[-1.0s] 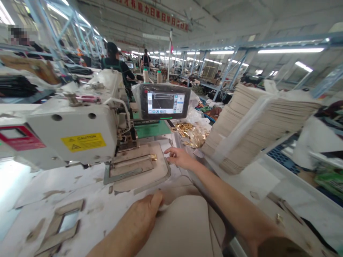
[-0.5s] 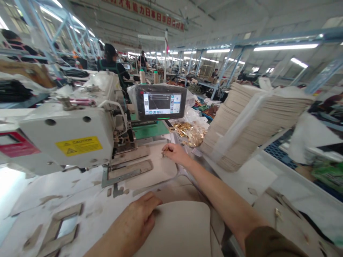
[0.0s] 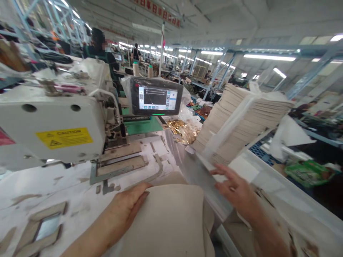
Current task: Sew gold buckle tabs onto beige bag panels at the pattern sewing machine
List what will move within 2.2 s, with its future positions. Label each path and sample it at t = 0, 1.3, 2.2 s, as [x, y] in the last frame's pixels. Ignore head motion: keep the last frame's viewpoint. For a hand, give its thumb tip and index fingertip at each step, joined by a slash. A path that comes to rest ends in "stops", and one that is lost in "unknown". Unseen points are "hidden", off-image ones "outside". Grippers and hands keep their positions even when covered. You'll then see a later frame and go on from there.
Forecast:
beige bag panel: [163, 223] [131, 170] [132, 172]
left hand: [149, 193]/[154, 195] [134, 207]/[126, 188] [133, 206]/[123, 188]

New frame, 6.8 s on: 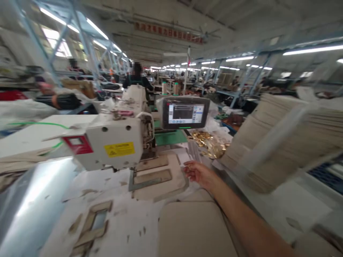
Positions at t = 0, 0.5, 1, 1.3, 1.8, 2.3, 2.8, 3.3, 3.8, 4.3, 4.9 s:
gold buckle: [186, 169] hidden hidden hidden [180, 178] [168, 165] [169, 166] [167, 166] [168, 166] [171, 167] [172, 167]
beige strap tab: hidden hidden hidden hidden [150, 176] [159, 169] stops
right hand: [189, 168]/[186, 165] [186, 170]/[181, 174] [181, 183]/[173, 182] [180, 191]/[170, 179] [175, 181]/[176, 184] [165, 166]/[170, 166] [162, 165]/[168, 165] [163, 165]/[168, 166] [166, 167]/[171, 168] [168, 168]/[172, 168] [169, 169]/[173, 170]

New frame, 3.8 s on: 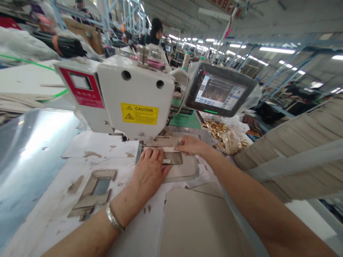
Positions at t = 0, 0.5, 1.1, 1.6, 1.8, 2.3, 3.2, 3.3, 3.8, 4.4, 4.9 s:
beige strap tab: [165, 149] [167, 150] [169, 150] [171, 151] [172, 150] [172, 150] [163, 150] [161, 150] [163, 150] [164, 150] [150, 149]
left hand: [168, 165]/[163, 151] [172, 164]/[169, 151] [172, 164]/[169, 151] [172, 164]/[169, 151] [172, 164]/[169, 151] [172, 165]/[169, 151] [174, 164]/[175, 154] [177, 164]/[179, 155] [164, 164]/[158, 153] [161, 162]/[152, 158] [148, 162]/[136, 158]
right hand: [176, 150]/[181, 151] [177, 151]/[183, 152] [179, 153]/[184, 155] [180, 147]/[184, 149] [181, 148]/[184, 147] [181, 148]/[183, 147] [180, 152]/[182, 153] [180, 152]/[182, 153] [180, 152]/[183, 153] [181, 151]/[184, 152] [170, 151]/[172, 153]

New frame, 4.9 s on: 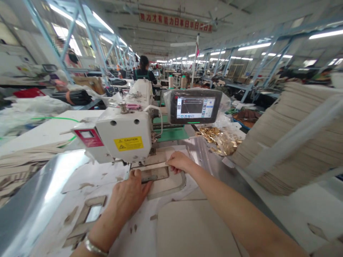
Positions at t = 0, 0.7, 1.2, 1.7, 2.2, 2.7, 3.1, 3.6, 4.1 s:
beige bag panel: [161, 180] [161, 180] [161, 180] [161, 180] [161, 180] [186, 170] [268, 198] outside outside
beige bag panel: [189, 230] [189, 230] [189, 230] [189, 230] [189, 230] [189, 230] [189, 230] [226, 253] outside
gold buckle: [168, 163] [147, 164] [165, 161] [178, 159] [178, 161] [197, 160] [312, 200] outside outside
beige strap tab: [150, 167] [128, 168] [148, 164] [160, 162] [160, 165] [182, 164] [258, 195] [289, 236] outside
left hand: [148, 179]/[139, 178] [129, 180]/[117, 181] [143, 180]/[136, 173] [153, 187]/[152, 187] [166, 206]/[163, 205] [178, 210]/[178, 207] [193, 207]/[193, 200] [189, 206]/[192, 201] [167, 221]/[158, 222]
right hand: [168, 165]/[170, 166] [148, 167]/[149, 167] [165, 162]/[166, 162] [178, 160]/[179, 159] [179, 162]/[179, 162] [197, 160]/[200, 160] [301, 198]/[307, 199] [256, 210]/[254, 196] [214, 245]/[210, 207]

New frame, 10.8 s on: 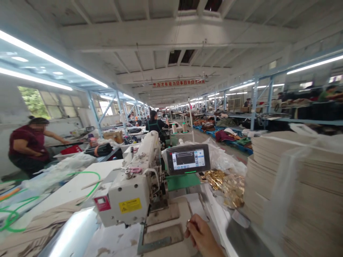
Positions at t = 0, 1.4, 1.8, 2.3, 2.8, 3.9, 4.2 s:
gold buckle: [190, 222] hidden [182, 255] [184, 213] [180, 219] stops
beige strap tab: hidden hidden outside [165, 219] [167, 225] [163, 225] [164, 223]
right hand: [185, 221]/[189, 229] outside [178, 255]/outside [179, 211]/[186, 213] [177, 219]/[180, 223] [180, 221]/[180, 214] [179, 222]/[184, 224]

